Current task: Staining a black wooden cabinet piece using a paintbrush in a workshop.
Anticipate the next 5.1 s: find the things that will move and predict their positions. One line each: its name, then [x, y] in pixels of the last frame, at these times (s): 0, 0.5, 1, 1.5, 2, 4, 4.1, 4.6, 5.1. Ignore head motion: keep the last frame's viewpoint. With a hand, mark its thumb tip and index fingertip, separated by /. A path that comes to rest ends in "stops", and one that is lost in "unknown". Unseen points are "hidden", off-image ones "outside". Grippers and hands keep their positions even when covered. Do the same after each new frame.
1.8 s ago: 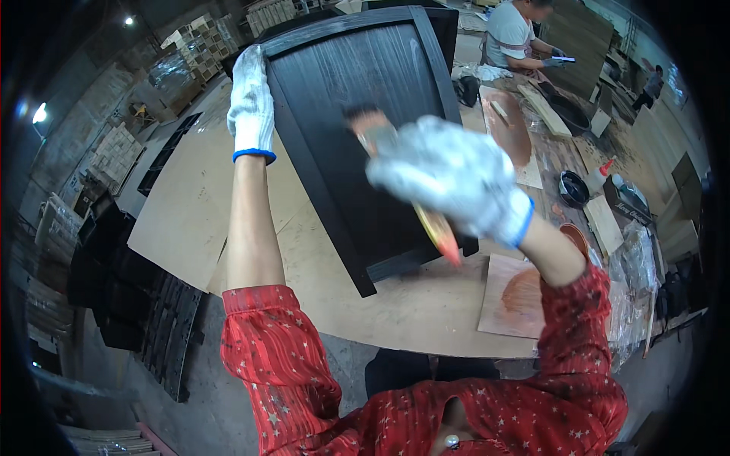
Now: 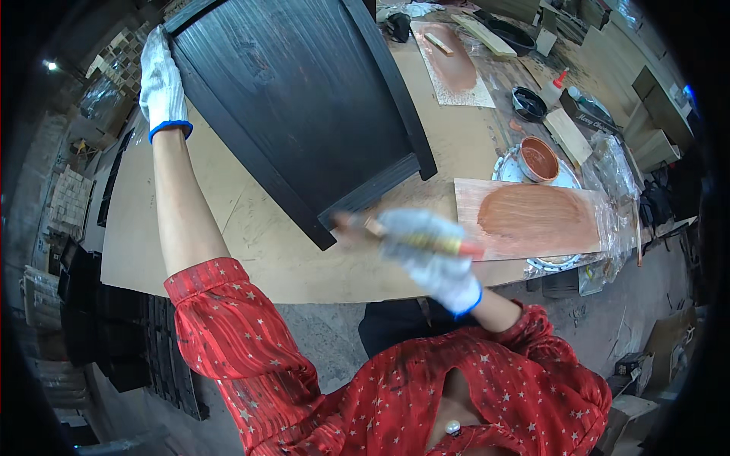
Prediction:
black wooden cabinet piece: [302, 108] [309, 103] [299, 97] [302, 91] [319, 80] [333, 93] [331, 94] [313, 98] [300, 101]
red-tipped paintbrush: [408, 237] [478, 181] [432, 260] [420, 132] [494, 110] [554, 200] [520, 205] [545, 203] [583, 211]
left hand: [168, 39]/[162, 23] [165, 36]/[161, 24] [160, 48]/[156, 39] [167, 62]/[166, 31] [173, 42]/[173, 20] outside unknown
right hand: [418, 251]/[402, 219] [455, 192]/[465, 168] [421, 276]/[412, 252] [418, 152]/[397, 136] [505, 127]/[482, 97] [548, 207]/[546, 193] [520, 212]/[519, 200] [547, 201]/[550, 188] [577, 213]/[582, 201]

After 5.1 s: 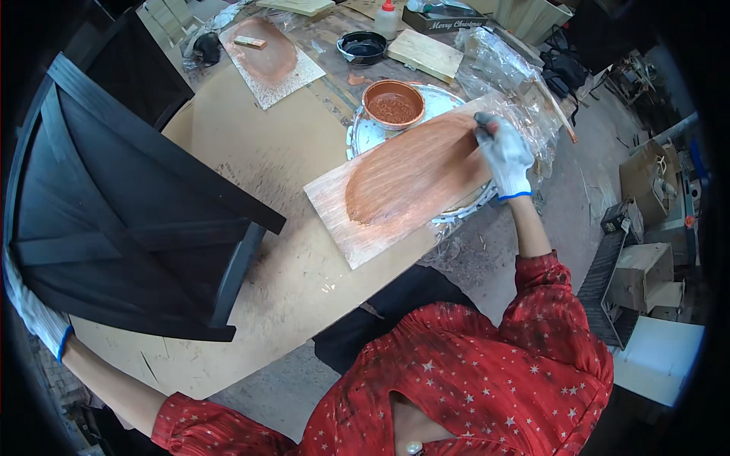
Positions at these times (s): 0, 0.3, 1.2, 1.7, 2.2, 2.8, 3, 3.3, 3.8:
red-tipped paintbrush: [477, 131] [378, 225] [207, 289] [159, 207] [125, 165] hidden hidden [138, 240] [181, 189]
right hand: [471, 137]/[470, 120] [386, 220]/[375, 201] [221, 312]/[192, 287] [159, 248]/[144, 208] [119, 191]/[110, 153] [67, 65]/[80, 34] unknown

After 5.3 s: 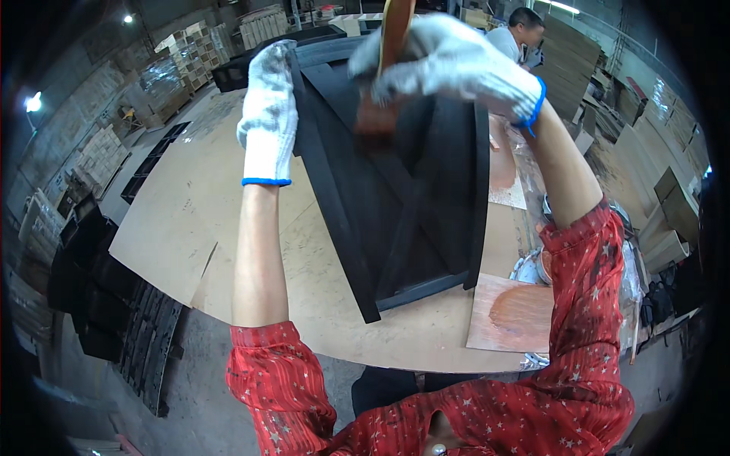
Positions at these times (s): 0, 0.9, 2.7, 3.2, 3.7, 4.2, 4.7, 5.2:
red-tipped paintbrush: [388, 63] [420, 162] [376, 64] [370, 76] [355, 21] [496, 24] [519, 27] [552, 66]
left hand: [284, 67]/[273, 47] [273, 80]/[260, 50] [288, 67]/[279, 42] [285, 62]/[278, 45] [291, 78]/[279, 45] [288, 80]/[278, 54] [300, 59]/[294, 51] [304, 61]/[278, 59]
right hand: [386, 92]/[366, 68] [424, 164]/[392, 154] [357, 94]/[353, 75] [349, 93]/[351, 68] [341, 29]/[340, 8] [463, 22]/[472, 8] [491, 18]/[493, 5] [545, 64]/[540, 53]

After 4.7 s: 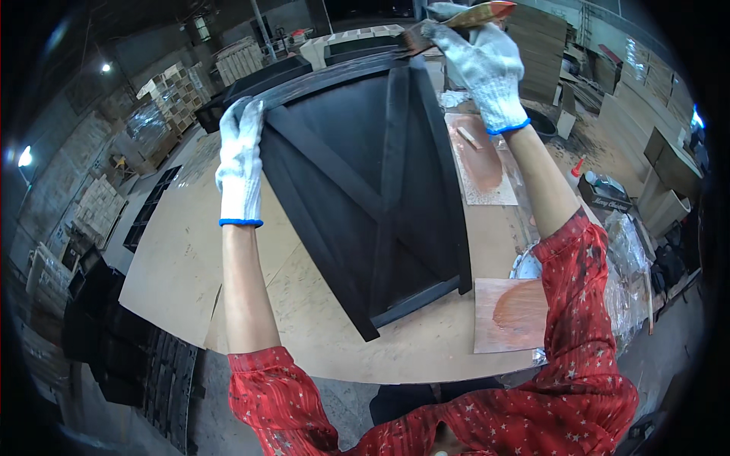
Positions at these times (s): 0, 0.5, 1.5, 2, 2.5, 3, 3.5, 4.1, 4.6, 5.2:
black wooden cabinet piece: [371, 194] [364, 195] [346, 196] [352, 196] [360, 197] [356, 193] [358, 194] [344, 193] [364, 203] [364, 200]
red-tipped paintbrush: [454, 25] [502, 56] [494, 163] [495, 114] [498, 100] [508, 76] [490, 120] [489, 251] [412, 199] [346, 127]
left hand: [251, 110]/[247, 101] [256, 111]/[236, 111] [236, 107]/[235, 102] [240, 111]/[222, 110] [230, 117]/[218, 112] [234, 123]/[222, 113] [238, 115]/[224, 111] [240, 107]/[239, 101] [245, 107]/[241, 103] [247, 108]/[234, 108]
right hand: [421, 26]/[424, 10] [493, 56]/[489, 46] [484, 180]/[472, 161] [490, 127]/[491, 103] [486, 113]/[478, 94] [488, 72]/[474, 51] [478, 118]/[463, 101] [487, 256]/[469, 241] [410, 202]/[388, 181] [341, 125]/[313, 111]

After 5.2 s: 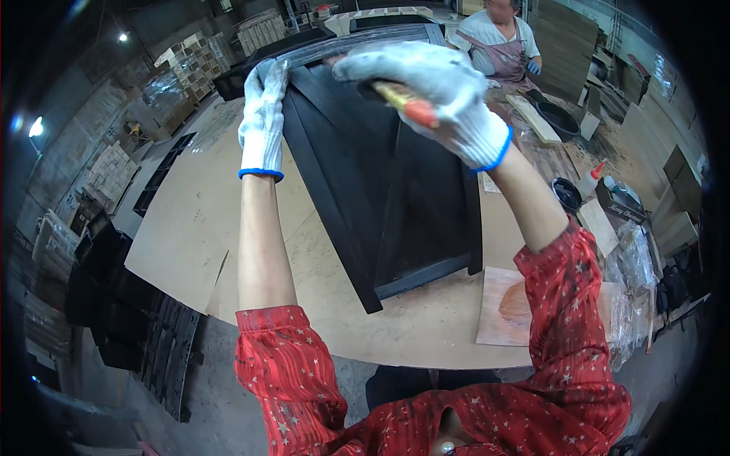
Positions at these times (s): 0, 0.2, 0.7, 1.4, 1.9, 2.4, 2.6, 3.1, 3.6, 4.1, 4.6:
black wooden cabinet piece: [388, 171] [395, 170] [378, 163] [391, 167] [387, 176] [386, 182] [386, 181] [382, 179] [387, 174] [379, 175] [403, 170]
red-tipped paintbrush: [382, 90] [422, 146] [483, 243] [446, 265] [459, 296] [493, 279] [475, 292] [463, 311] [412, 334] [561, 294] [574, 293]
left hand: [276, 66]/[261, 68] [285, 64]/[268, 65] [271, 66]/[260, 68] [285, 64]/[277, 58] [279, 60]/[284, 53] [267, 61]/[276, 52] [272, 61]/[277, 50] [275, 55]/[278, 45] [278, 56]/[280, 47] [234, 65]/[251, 65] [297, 62]/[292, 44]
right hand: [377, 89]/[349, 70] [424, 140]/[394, 127] [479, 242]/[460, 227] [433, 277]/[414, 253] [456, 305]/[437, 283] [473, 292]/[482, 257] [459, 296]/[474, 260] [459, 310]/[459, 294] [405, 346]/[404, 318] [554, 296]/[569, 276] [579, 302]/[588, 283]

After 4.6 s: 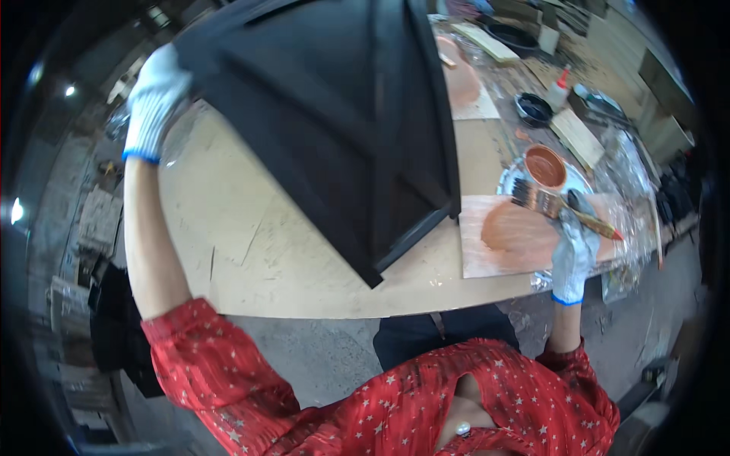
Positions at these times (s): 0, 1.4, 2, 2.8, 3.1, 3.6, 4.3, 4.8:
black wooden cabinet piece: [342, 120] [232, 155] [198, 140] [195, 148] [187, 153] [191, 145] [204, 145] [206, 147]
red-tipped paintbrush: [565, 211] [315, 252] [224, 206] [253, 201] [276, 179] [254, 151] [253, 126] [275, 118]
left hand: [211, 58]/[206, 44] [162, 117]/[141, 102] [163, 158]/[147, 145] [156, 154]/[138, 147] [147, 174]/[131, 166] [135, 201]/[134, 183] [141, 168]/[139, 148] [141, 171]/[139, 152]
right hand: [572, 220]/[580, 198] [309, 260]/[321, 262] [222, 203]/[218, 205] [248, 199]/[249, 205] [271, 176]/[269, 184] [269, 142]/[240, 139] [269, 123]/[238, 121] [250, 122]/[260, 112]

